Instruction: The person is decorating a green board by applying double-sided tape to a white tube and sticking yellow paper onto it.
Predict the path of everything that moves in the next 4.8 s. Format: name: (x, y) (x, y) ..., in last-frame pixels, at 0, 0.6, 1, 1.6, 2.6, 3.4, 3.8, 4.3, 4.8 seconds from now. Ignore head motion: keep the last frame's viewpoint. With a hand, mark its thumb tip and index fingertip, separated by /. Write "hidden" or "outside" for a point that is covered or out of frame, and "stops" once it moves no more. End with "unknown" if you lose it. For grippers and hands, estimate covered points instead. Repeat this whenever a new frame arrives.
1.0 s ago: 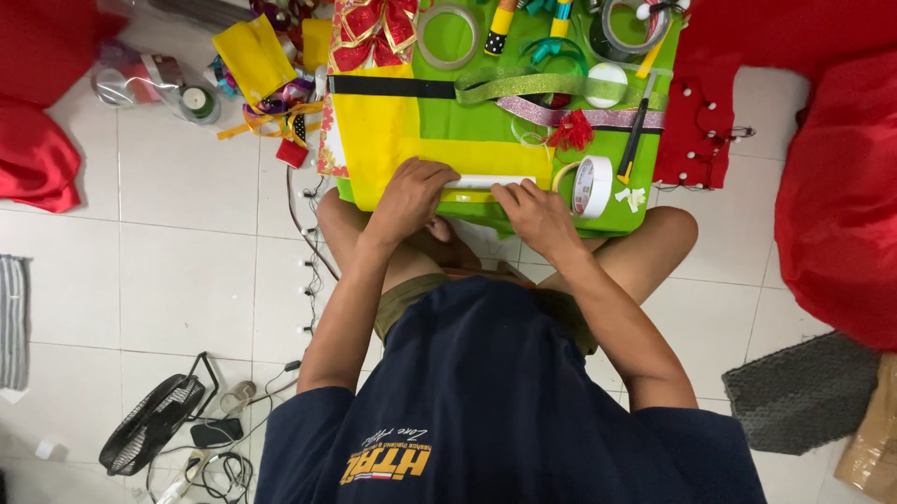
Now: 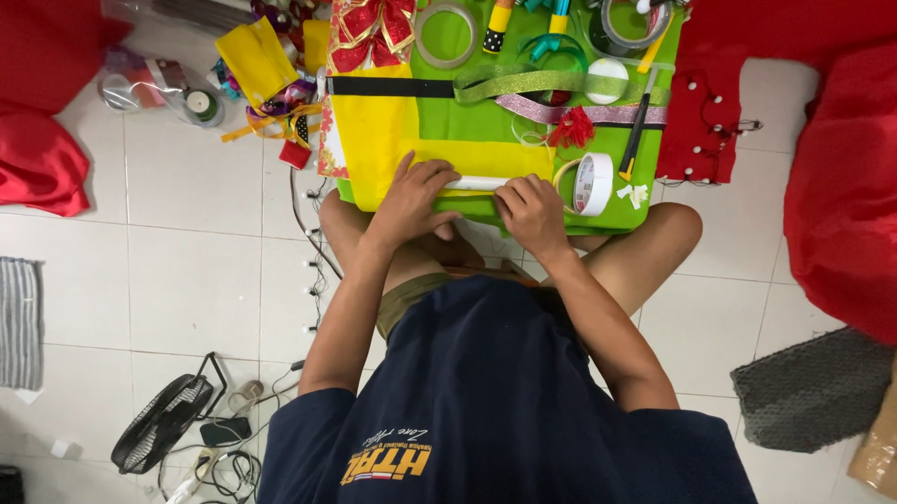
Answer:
white tube: (479, 183) (483, 184) (483, 183) (483, 184) (482, 184) (453, 181) (472, 182) (478, 182) (481, 184)
left hand: (457, 212)/(458, 178) (455, 189)/(456, 176) (454, 190)/(457, 175) (454, 190)/(456, 176) (452, 190)/(453, 178) (350, 192)/(350, 171) (440, 205)/(442, 175) (443, 189)/(455, 174) (444, 189)/(455, 175)
right hand: (497, 190)/(498, 196) (514, 196)/(516, 196) (528, 203)/(535, 198) (514, 194)/(515, 192) (504, 193)/(499, 184) (481, 191)/(479, 176) (479, 189)/(480, 176) (483, 187)/(478, 175) (481, 214)/(482, 205)

